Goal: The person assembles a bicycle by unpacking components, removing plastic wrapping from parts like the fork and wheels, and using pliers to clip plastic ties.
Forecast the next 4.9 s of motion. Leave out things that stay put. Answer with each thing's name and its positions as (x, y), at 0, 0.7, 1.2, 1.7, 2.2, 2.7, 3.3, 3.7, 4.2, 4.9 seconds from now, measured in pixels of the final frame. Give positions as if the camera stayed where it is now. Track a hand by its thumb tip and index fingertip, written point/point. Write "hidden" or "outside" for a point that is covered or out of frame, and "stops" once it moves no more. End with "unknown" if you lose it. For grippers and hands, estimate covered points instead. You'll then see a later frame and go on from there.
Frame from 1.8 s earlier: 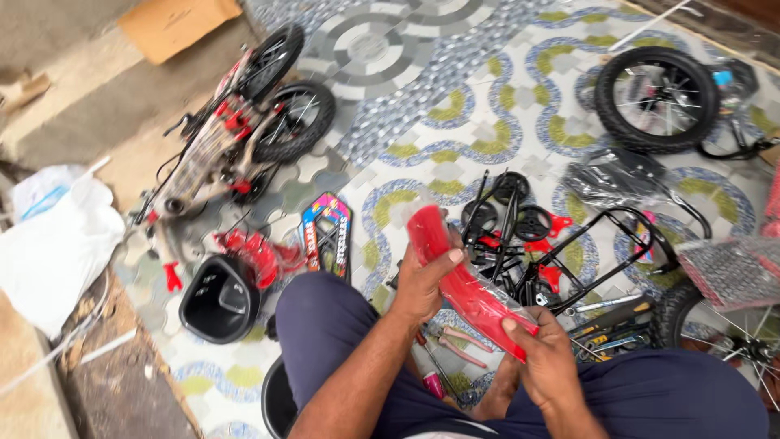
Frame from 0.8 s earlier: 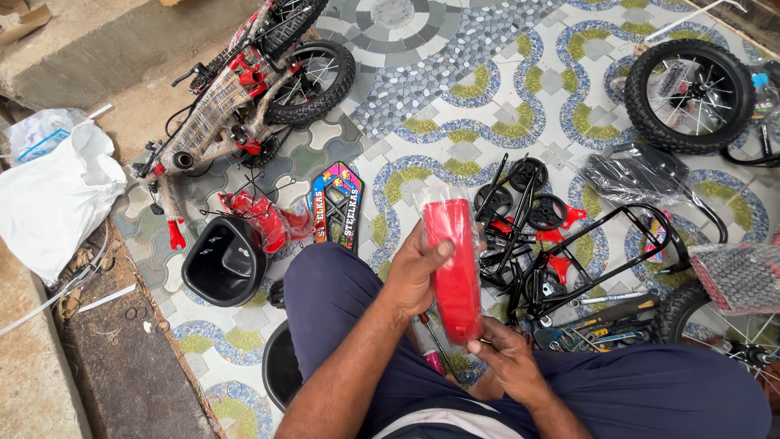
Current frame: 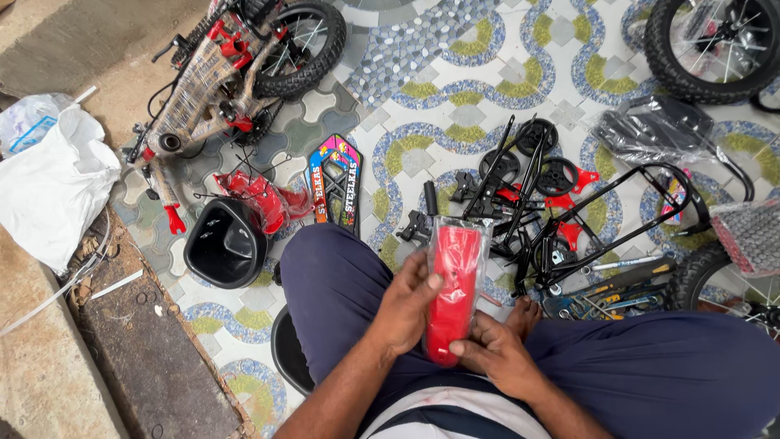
red mudguard in clear plastic wrap: (453, 290) (443, 291) (439, 296) (442, 293) (434, 304) (428, 293) (439, 257) (411, 236) (422, 248) (428, 252)
pink-handled pliers: (481, 306) (481, 306) (481, 306) (481, 306) (481, 306) (481, 306) (481, 306) (481, 306) (488, 278) (498, 232)
left hand: (442, 274)/(447, 250) (434, 263)/(444, 256) (431, 270)/(436, 254) (427, 264)/(435, 251) (396, 267)/(382, 205) (398, 269)/(417, 228) (412, 222)/(424, 203) (400, 210)/(394, 196) (417, 214)/(409, 193) (429, 228)/(433, 200)
right hand: (455, 343)/(447, 324) (454, 348)/(444, 324) (454, 346)/(446, 332) (453, 347)/(451, 338) (465, 369)/(493, 303) (456, 360)/(492, 298) (458, 325)/(463, 291) (486, 289)/(504, 268) (459, 342)/(464, 339) (508, 265)/(510, 234)

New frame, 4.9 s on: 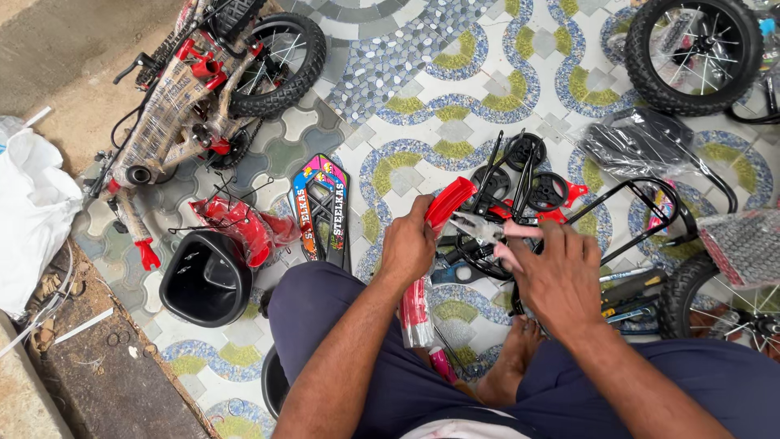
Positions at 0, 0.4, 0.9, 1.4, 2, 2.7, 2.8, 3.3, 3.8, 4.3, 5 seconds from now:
red mudguard in clear plastic wrap: (427, 250) (420, 266) (422, 267) (428, 260) (432, 266) (431, 269) (430, 270) (435, 268) (403, 231) (412, 272) (440, 266)
pink-handled pliers: (500, 232) (487, 223) (487, 227) (497, 293) (480, 275) (483, 278) (483, 279) (521, 286) (445, 321) (464, 315) (464, 315)
left hand: (426, 226)/(430, 198) (426, 232)/(430, 202) (426, 233)/(435, 204) (426, 224)/(423, 197) (429, 230)/(431, 203) (436, 242)/(448, 212) (437, 243)/(449, 213) (439, 234)/(440, 208) (390, 203)/(383, 182) (409, 231)/(380, 226) (400, 242)/(399, 244)
right hand: (508, 262)/(510, 232) (512, 245)/(508, 224) (510, 252)/(518, 243) (491, 307)/(483, 300) (477, 299)/(468, 288) (477, 281)/(467, 287) (478, 287)/(466, 288) (526, 319)/(499, 292) (447, 337)/(456, 327) (429, 334)/(428, 293) (440, 343)/(447, 317)

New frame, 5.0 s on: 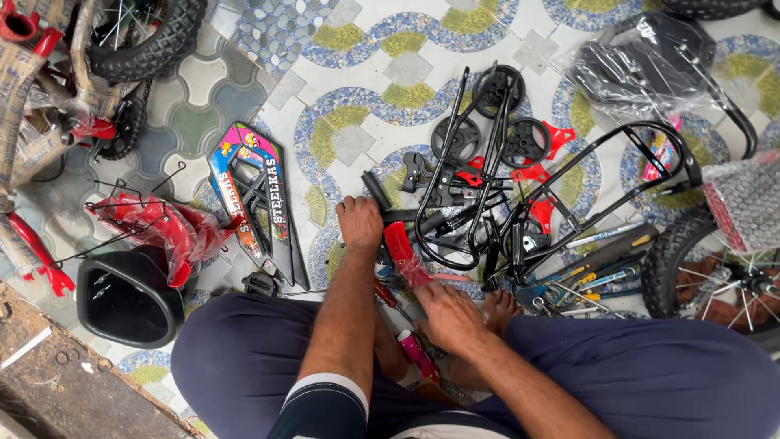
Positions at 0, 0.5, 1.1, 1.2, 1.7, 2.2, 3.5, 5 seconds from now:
red mudguard in clear plastic wrap: (406, 256) (449, 350) (449, 350) (449, 350) (449, 350) (449, 350) (422, 321) outside
left hand: (370, 208)/(370, 209) (446, 253)/(447, 246) (441, 316)/(443, 302) (443, 319)/(445, 306) (438, 311)/(439, 299) (435, 307)/(433, 297) (425, 273)/(411, 252) (405, 358)/(382, 342)
right hand: (421, 325)/(427, 294) (480, 272)/(470, 260) (451, 305)/(449, 296) (448, 297)/(443, 288) (445, 295)/(438, 289) (445, 296)/(440, 284) (427, 311)/(436, 297) (436, 391)/(424, 370)

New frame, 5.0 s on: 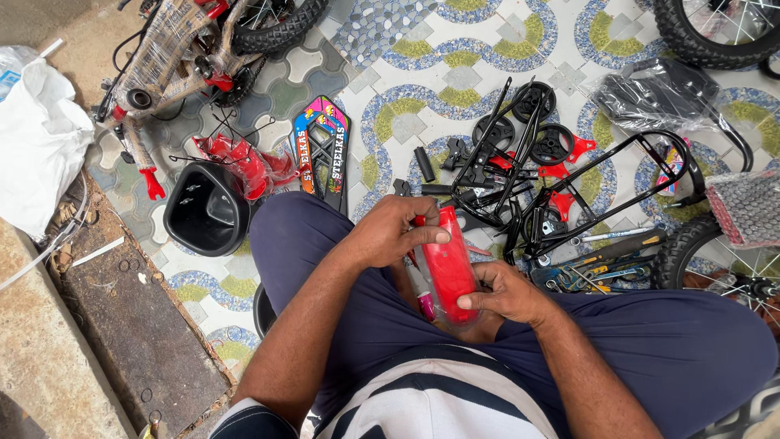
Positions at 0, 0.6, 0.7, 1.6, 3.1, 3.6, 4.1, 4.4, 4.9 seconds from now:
red mudguard in clear plastic wrap: (448, 266) (444, 266) (446, 267) (449, 265) (451, 264) (450, 269) (455, 273) (455, 273) (470, 267)
small metal bolt: hidden hidden hidden hidden (477, 285) (457, 285) hidden hidden hidden
left hand: (447, 240)/(429, 231) (441, 255)/(437, 210) (440, 254)/(438, 216) (448, 271)/(454, 252) (451, 281)/(458, 271) (449, 287)/(458, 272) (450, 290)/(459, 273) (452, 292)/(459, 274) (462, 303)/(466, 266)
right hand: (460, 304)/(451, 292) (461, 302)/(448, 290) (461, 300)/(449, 289) (464, 293)/(450, 280) (461, 285)/(462, 279) (461, 287)/(464, 276) (461, 290)/(470, 280) (459, 292)/(470, 284) (460, 293)/(480, 271)

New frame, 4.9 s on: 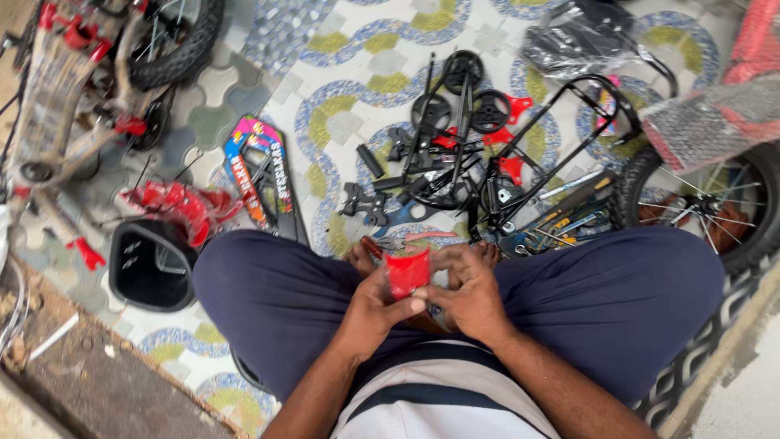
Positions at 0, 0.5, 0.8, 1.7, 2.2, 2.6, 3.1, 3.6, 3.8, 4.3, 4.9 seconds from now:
red mudguard in clear plastic wrap: (408, 276) (408, 270) (412, 278) (412, 293) (406, 292) (387, 276) (400, 275) (386, 254) (376, 265) (389, 306) (360, 300)
black wire mudguard stay: hidden hidden hidden hidden hidden hidden hidden hidden hidden (397, 259) (386, 275)
small metal bolt: hidden (419, 310) (419, 328) hidden hidden hidden hidden hidden hidden hidden hidden
left hand: (422, 303)/(420, 264) (413, 324)/(409, 314) (414, 341)/(412, 330) (407, 341)/(393, 323) (403, 345)/(395, 324) (390, 321)/(378, 306) (403, 321)/(387, 310) (397, 289)/(385, 285) (398, 284)/(384, 279) (403, 364)/(374, 343) (385, 368)/(392, 361)
right hand: (420, 292)/(434, 265) (433, 319)/(436, 302) (426, 363)/(442, 335) (420, 330)/(419, 314) (425, 332)/(428, 311) (586, 334)/(574, 309) (622, 359)/(628, 363) (731, 298)/(738, 303) outside (400, 258)/(396, 244) (389, 233)/(380, 249)

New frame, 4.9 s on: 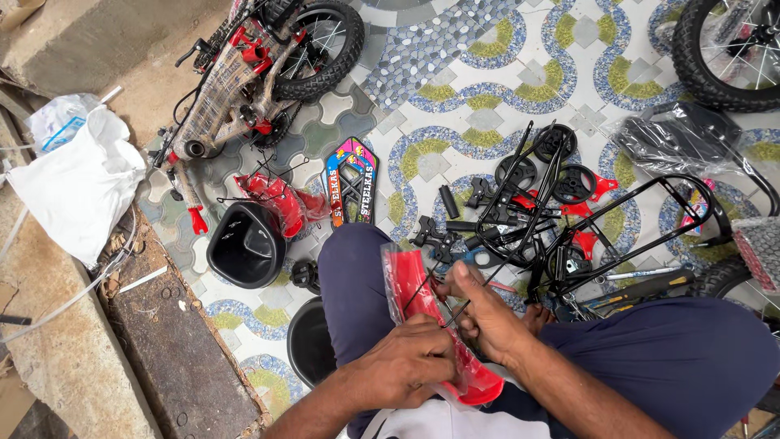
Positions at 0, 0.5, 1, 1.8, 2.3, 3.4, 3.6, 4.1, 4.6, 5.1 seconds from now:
red mudguard in clear plastic wrap: (429, 320) (445, 344) (418, 338) (423, 341) stops
black wire mudguard stay: (448, 305) (470, 309) (435, 333) (447, 347) (456, 354) (447, 356) (445, 359) (444, 361) stops
left hand: (438, 388)/(449, 384) (431, 398)/(428, 396) (401, 389)/(397, 380) (406, 394)/(398, 377) (399, 394)/(395, 383) (391, 395)/(389, 385) (394, 399)/(391, 385) (389, 396)/(393, 383) (397, 395)/(395, 382) (397, 403)/(398, 379)
right hand: (464, 267)/(447, 279) (514, 265)/(476, 241) (467, 327)/(439, 291) (514, 323)/(448, 308) (422, 377)/(416, 370) (409, 394)/(418, 381) (407, 395)/(424, 379) (411, 393)/(421, 379) (408, 394)/(422, 379) (406, 389)/(418, 375)

